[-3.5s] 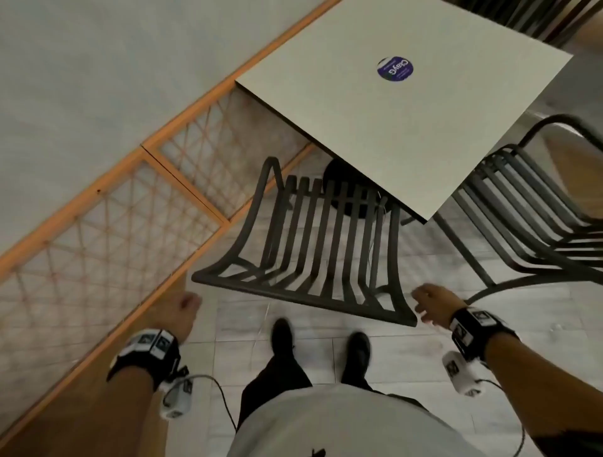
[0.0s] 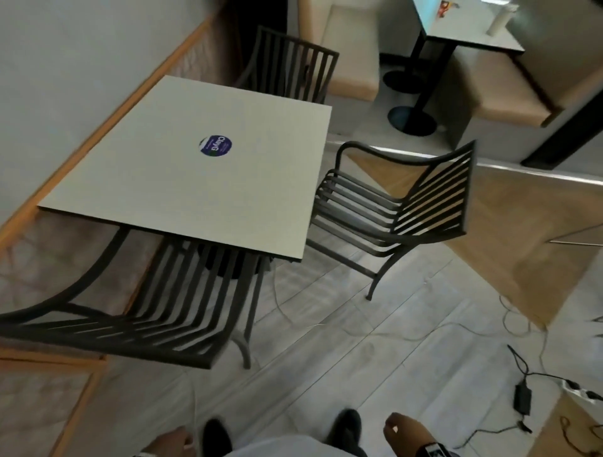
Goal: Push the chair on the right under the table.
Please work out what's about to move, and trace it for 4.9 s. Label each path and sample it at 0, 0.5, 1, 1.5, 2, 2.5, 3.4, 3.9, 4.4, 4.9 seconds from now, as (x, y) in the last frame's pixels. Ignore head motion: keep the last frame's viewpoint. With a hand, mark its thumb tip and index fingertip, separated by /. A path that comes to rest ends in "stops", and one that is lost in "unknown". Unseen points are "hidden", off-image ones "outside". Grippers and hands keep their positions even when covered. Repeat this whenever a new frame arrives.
dark metal slatted armchair: (391, 212) (391, 212) (391, 212) (391, 212) (392, 212) (383, 219) (381, 217) (366, 218) (349, 221) (346, 217)

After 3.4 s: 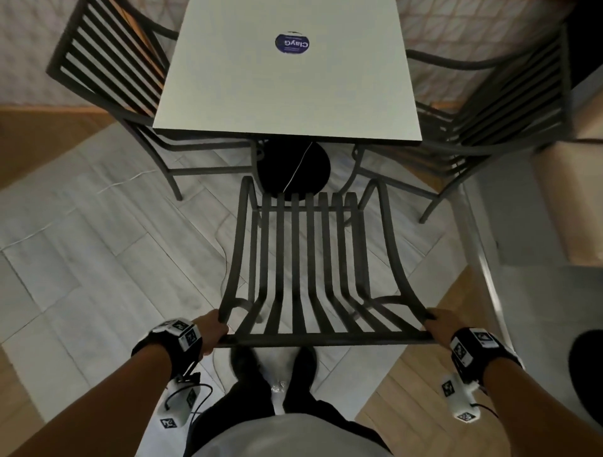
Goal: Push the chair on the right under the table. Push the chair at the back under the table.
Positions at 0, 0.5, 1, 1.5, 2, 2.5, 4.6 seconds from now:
dark metal slatted armchair: (313, 278) (306, 257) (300, 239) (301, 231) (312, 237) stops
left hand: (220, 330)/(219, 328) (226, 309)/(224, 318) (211, 291)/(212, 290) (214, 251)/(210, 272) (189, 351)/(180, 351) unknown
right hand: (425, 322)/(423, 327) (421, 272)/(423, 273) (409, 262)/(411, 269) (410, 244)/(412, 256) (418, 350)/(416, 349) unknown

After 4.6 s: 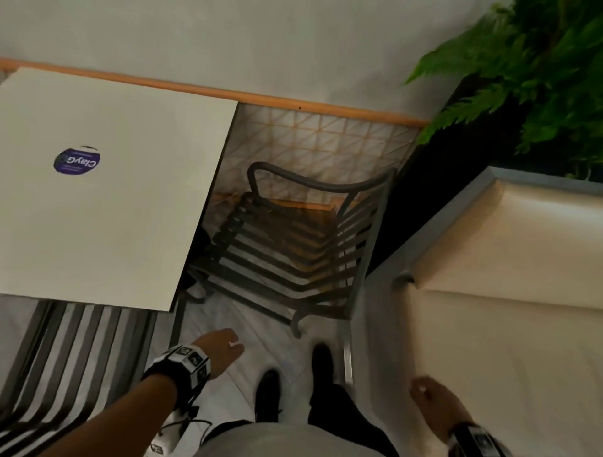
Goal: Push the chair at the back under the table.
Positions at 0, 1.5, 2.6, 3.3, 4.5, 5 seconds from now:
dark metal slatted armchair: (297, 250) (313, 226) (289, 201) (286, 197) (286, 208) (287, 190)

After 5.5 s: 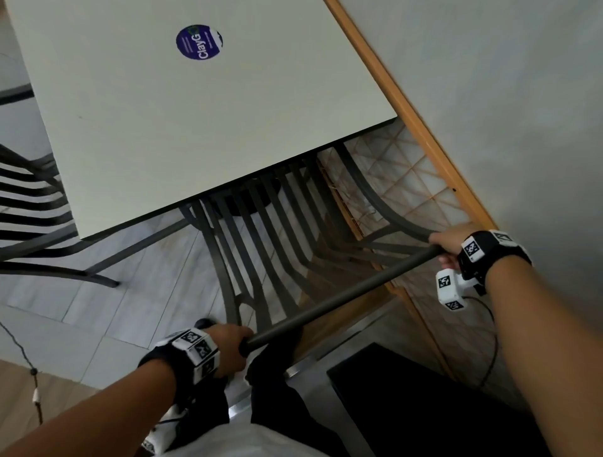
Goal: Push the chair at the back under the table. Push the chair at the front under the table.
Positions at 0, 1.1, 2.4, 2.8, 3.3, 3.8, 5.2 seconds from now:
dark metal slatted armchair: (36, 212) (36, 212) (36, 212) (36, 212) (36, 212) (36, 212) (45, 182)
dark metal slatted armchair: (300, 253) (296, 252) (316, 266) stops
left hand: (244, 359)/(250, 351) (230, 351)/(240, 340) outside outside outside outside outside
right hand: (431, 240)/(438, 252) (421, 229)/(423, 239) (132, 420)/(119, 435) (44, 349)/(44, 357) outside outside outside

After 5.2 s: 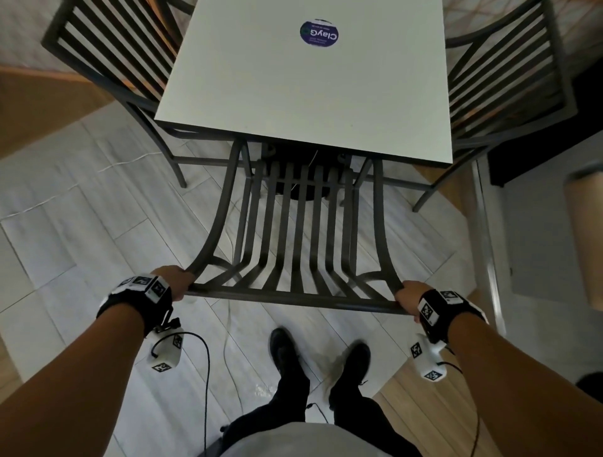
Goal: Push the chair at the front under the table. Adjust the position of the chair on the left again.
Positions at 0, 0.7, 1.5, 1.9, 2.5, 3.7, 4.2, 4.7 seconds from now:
left hand: (189, 279)/(185, 288) (175, 275)/(175, 281) (148, 281)/(149, 308) unknown
right hand: (401, 298)/(400, 299) (393, 309)/(391, 301) (424, 313)/(426, 325) unknown

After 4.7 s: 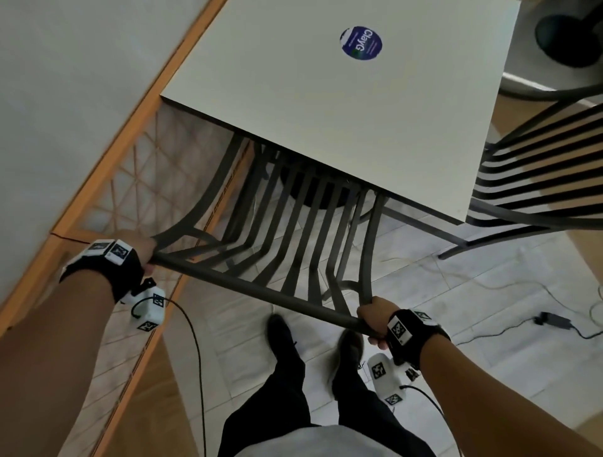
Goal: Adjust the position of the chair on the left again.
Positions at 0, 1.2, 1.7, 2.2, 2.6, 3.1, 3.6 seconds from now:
left hand: (153, 243)/(146, 245) (165, 225)/(158, 231) (166, 214)/(158, 216) (165, 212)/(157, 226) (151, 228)/(145, 237) (164, 239)/(167, 230) (160, 236)/(166, 228)
right hand: (362, 313)/(364, 318) (365, 299)/(368, 299) (363, 294)/(364, 295) (362, 291)/(365, 294) (400, 287)/(401, 290) (371, 318)/(373, 308) (368, 321)/(371, 305)

